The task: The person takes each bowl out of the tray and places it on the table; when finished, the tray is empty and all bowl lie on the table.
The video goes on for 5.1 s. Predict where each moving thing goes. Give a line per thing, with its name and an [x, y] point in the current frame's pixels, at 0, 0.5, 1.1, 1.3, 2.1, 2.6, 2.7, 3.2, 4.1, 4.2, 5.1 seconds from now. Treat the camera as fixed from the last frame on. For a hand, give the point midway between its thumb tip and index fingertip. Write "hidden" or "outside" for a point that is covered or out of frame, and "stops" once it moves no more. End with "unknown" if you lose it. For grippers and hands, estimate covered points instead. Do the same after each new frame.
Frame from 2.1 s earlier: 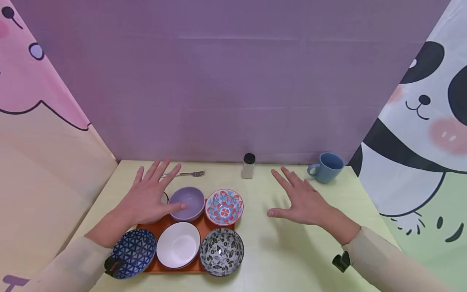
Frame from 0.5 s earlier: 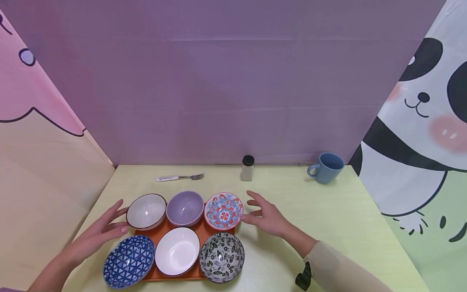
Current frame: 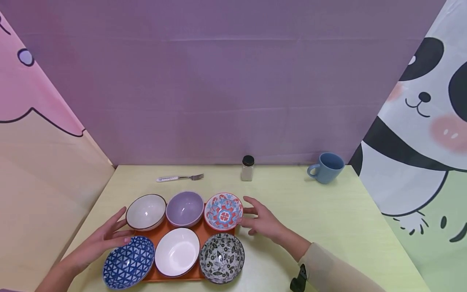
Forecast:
red and blue floral bowl: [223, 212] [223, 212] [223, 212] [223, 212] [228, 208] [241, 203] [245, 202] [258, 203] [262, 203] stops
purple bowl: [185, 209] [185, 209] [185, 209] [185, 209] [190, 210] [195, 210] [197, 209] [202, 209] [208, 209] stops
off-white bowl with dark rim: [146, 212] [146, 212] [148, 211] [148, 212] [151, 214] [156, 215] [158, 215] [164, 214] [169, 213] stops
left hand: [124, 219] [124, 221] [123, 221] [123, 222] [126, 221] [131, 220] [132, 221] [135, 224] [145, 219] [145, 218] [135, 210]
right hand: [234, 206] [232, 208] [231, 208] [231, 207] [236, 204] [248, 200] [251, 200] [264, 201] [268, 203] [268, 203] [253, 195]

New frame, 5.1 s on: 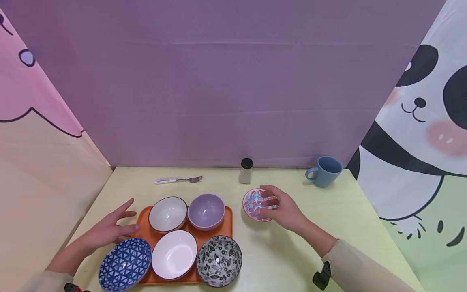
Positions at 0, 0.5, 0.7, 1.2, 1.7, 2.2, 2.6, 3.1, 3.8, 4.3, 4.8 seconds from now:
purple bowl: [207, 212] [207, 212] [207, 212] [207, 212] [206, 212] [207, 212] [207, 212] [207, 212] [217, 206] [247, 198] [282, 195]
right hand: [251, 198] [220, 204] [215, 207] [213, 209] [210, 209] [211, 207] [213, 205] [214, 204] [226, 198] [255, 193] [290, 191]

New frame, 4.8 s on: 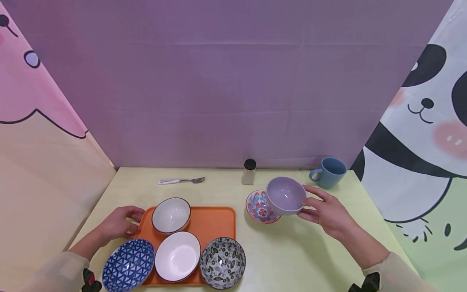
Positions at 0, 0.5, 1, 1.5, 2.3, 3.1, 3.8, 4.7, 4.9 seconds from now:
purple bowl: [286, 196] [305, 200] [306, 205] stops
right hand: [294, 192] [311, 198] [311, 205] [310, 206] [312, 207] [311, 206] [279, 193] [206, 197] [195, 199]

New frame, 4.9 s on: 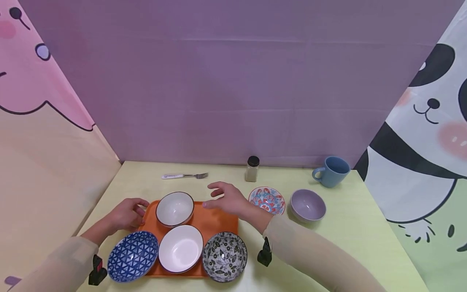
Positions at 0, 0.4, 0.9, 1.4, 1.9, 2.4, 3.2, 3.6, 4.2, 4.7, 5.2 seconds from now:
off-white bowl with dark rim: [175, 208] [175, 208] [175, 208] [175, 209] [175, 209] [175, 209] [182, 208] [188, 207] [196, 203] [209, 199] [227, 195]
right hand: [199, 194] [188, 196] [184, 201] [183, 204] [182, 205] [182, 205] [189, 200] [196, 198] [205, 194] [218, 191] [236, 188]

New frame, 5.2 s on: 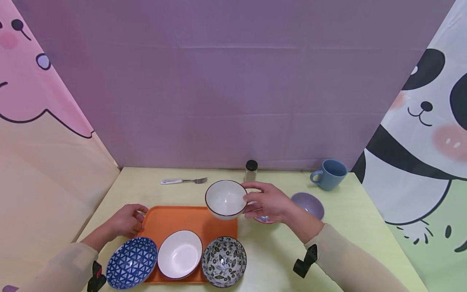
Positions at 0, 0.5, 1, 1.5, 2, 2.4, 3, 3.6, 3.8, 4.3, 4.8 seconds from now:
off-white bowl with dark rim: [226, 199] [251, 196] [273, 196] [297, 195] [322, 197] [337, 198] [347, 206] [347, 211] stops
right hand: [235, 191] [258, 191] [280, 191] [303, 190] [326, 194] [343, 198] [351, 207] [350, 211] [351, 212] [352, 215] [356, 214]

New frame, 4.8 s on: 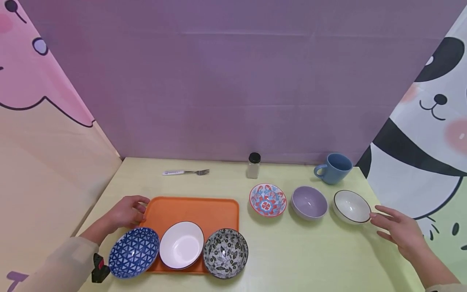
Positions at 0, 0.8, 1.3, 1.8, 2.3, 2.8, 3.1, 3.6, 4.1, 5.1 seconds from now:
right hand: [361, 209] [324, 205] [294, 214] [269, 223] [254, 231] [243, 238] [238, 242] [235, 244] stops

